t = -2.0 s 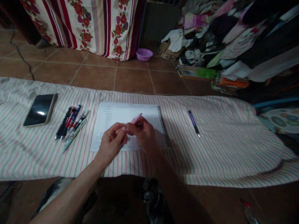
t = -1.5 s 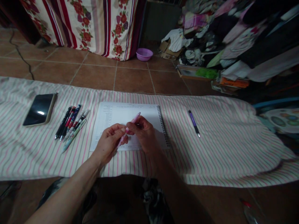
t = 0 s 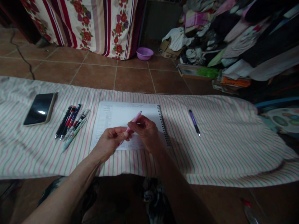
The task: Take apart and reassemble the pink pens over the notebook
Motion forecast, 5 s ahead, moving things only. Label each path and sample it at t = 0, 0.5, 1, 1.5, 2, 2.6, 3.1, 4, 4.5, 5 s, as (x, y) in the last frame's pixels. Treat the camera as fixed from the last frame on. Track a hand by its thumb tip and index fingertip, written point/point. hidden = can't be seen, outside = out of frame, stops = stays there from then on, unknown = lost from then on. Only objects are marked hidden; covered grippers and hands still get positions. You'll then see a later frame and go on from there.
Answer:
pink pen rear barrel: (126, 133) (127, 131) (126, 130) (127, 126) (126, 129) (128, 129) stops
left hand: (131, 133)/(133, 132) (132, 132)/(133, 134) (131, 131)/(130, 121) (132, 129)/(132, 123) (131, 129)/(128, 127) (131, 131)/(132, 126) (131, 129)/(132, 125) (132, 129)/(131, 128) (131, 129)/(131, 128) (131, 129)/(127, 127)
right hand: (129, 123)/(132, 125) (128, 124)/(132, 126) (129, 120)/(134, 125) (133, 118)/(130, 118) (127, 123)/(129, 123) (126, 124)/(130, 125) (134, 118)/(128, 117) (133, 119)/(130, 118) (132, 121)/(130, 120) (129, 122)/(129, 121)

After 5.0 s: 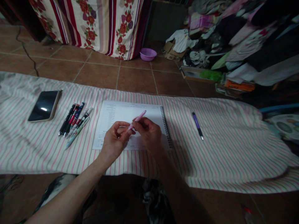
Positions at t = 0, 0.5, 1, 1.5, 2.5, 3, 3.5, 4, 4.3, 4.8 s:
pink pen front section with refill: (140, 116) (142, 118) (140, 117) (142, 118) (141, 117) (141, 117) (142, 118) (145, 121) (151, 119) (146, 122)
pink pen rear barrel: (130, 127) (132, 128) (130, 127) (131, 126) (129, 124) (129, 125) (128, 125) (131, 128) (131, 124) (121, 128)
left hand: (134, 129)/(130, 128) (135, 130)/(130, 130) (134, 131)/(129, 131) (133, 129)/(127, 123) (130, 127)/(128, 121) (130, 128)/(127, 116) (129, 128)/(128, 115) (132, 130)/(132, 115) (138, 135)/(136, 136) (128, 123)/(129, 124)
right hand: (133, 122)/(133, 122) (135, 125)/(132, 125) (134, 124)/(132, 124) (136, 122)/(133, 122) (135, 121)/(132, 121) (135, 122)/(132, 121) (136, 121)/(134, 120) (132, 128)/(133, 125) (141, 121)/(143, 120) (135, 123)/(136, 123)

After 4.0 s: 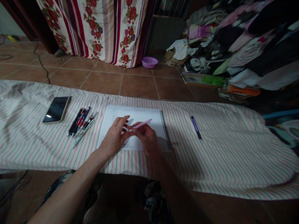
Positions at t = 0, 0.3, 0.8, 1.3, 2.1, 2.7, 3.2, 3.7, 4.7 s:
pink pen front section with refill: (144, 123) (150, 121) (144, 124) (138, 123) (131, 125) (131, 127) (130, 127) (133, 128) (132, 129)
pink pen rear barrel: (131, 129) (132, 125) (123, 128) (116, 126) (110, 127) (112, 127) stops
left hand: (132, 131)/(132, 117) (137, 135)/(136, 136) (129, 125)/(129, 126) (126, 125)/(125, 124) (117, 126)/(116, 125) (120, 127)/(119, 127) stops
right hand: (133, 129)/(133, 127) (140, 123)/(142, 122) (135, 124)/(136, 124) (127, 126)/(129, 124) (127, 127)/(132, 116) (128, 128)/(126, 127) stops

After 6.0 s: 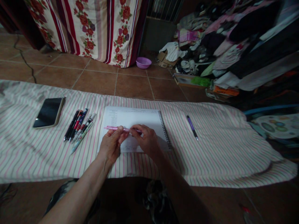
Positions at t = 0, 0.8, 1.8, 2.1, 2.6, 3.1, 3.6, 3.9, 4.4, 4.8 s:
right hand: (131, 129)/(130, 131) (130, 130)/(130, 128) (129, 129)/(130, 131) (129, 130)/(129, 130) (129, 130)/(130, 128) (129, 129)/(131, 126) (130, 127)/(132, 124) (130, 126)/(130, 124) stops

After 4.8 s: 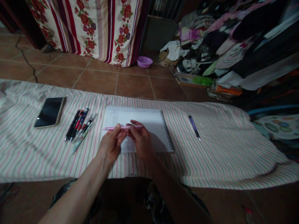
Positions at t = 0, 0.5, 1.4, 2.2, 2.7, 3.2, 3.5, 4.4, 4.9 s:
right hand: (131, 126)/(130, 122) (130, 126)/(131, 122) (129, 126)/(130, 125) (131, 125)/(130, 125) (134, 124)/(132, 125) (134, 123)/(133, 124) (135, 123)/(134, 124) (137, 123)/(136, 123) (137, 123)/(136, 122)

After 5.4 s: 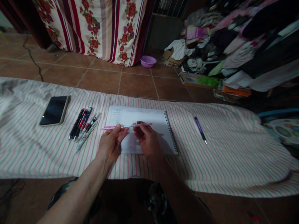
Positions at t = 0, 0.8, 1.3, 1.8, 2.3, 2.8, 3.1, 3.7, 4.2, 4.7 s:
pink pen front section with refill: (143, 125) (140, 127) (141, 126) (144, 125) (145, 125) (140, 126) (135, 127) (123, 128) (123, 127) (128, 125)
pink pen rear barrel: (111, 128) (117, 128) (116, 128) (113, 128) (111, 129) (106, 130) (100, 130) (91, 133) stops
left hand: (120, 126)/(121, 126) (127, 126)/(125, 129) (123, 126)/(126, 128) (120, 126)/(123, 128) (118, 128)/(120, 129) (114, 129)/(116, 130) (111, 129)/(112, 132) (104, 133)/(101, 135) (103, 135)/(99, 137) (102, 137)/(99, 140)
right hand: (140, 123)/(139, 123) (131, 128)/(132, 125) (132, 125)/(133, 126) (135, 124)/(135, 125) (136, 125)/(137, 126) (132, 125)/(132, 126) (126, 126)/(127, 127) (114, 130)/(116, 129) (113, 130)/(115, 129) (118, 127)/(120, 127)

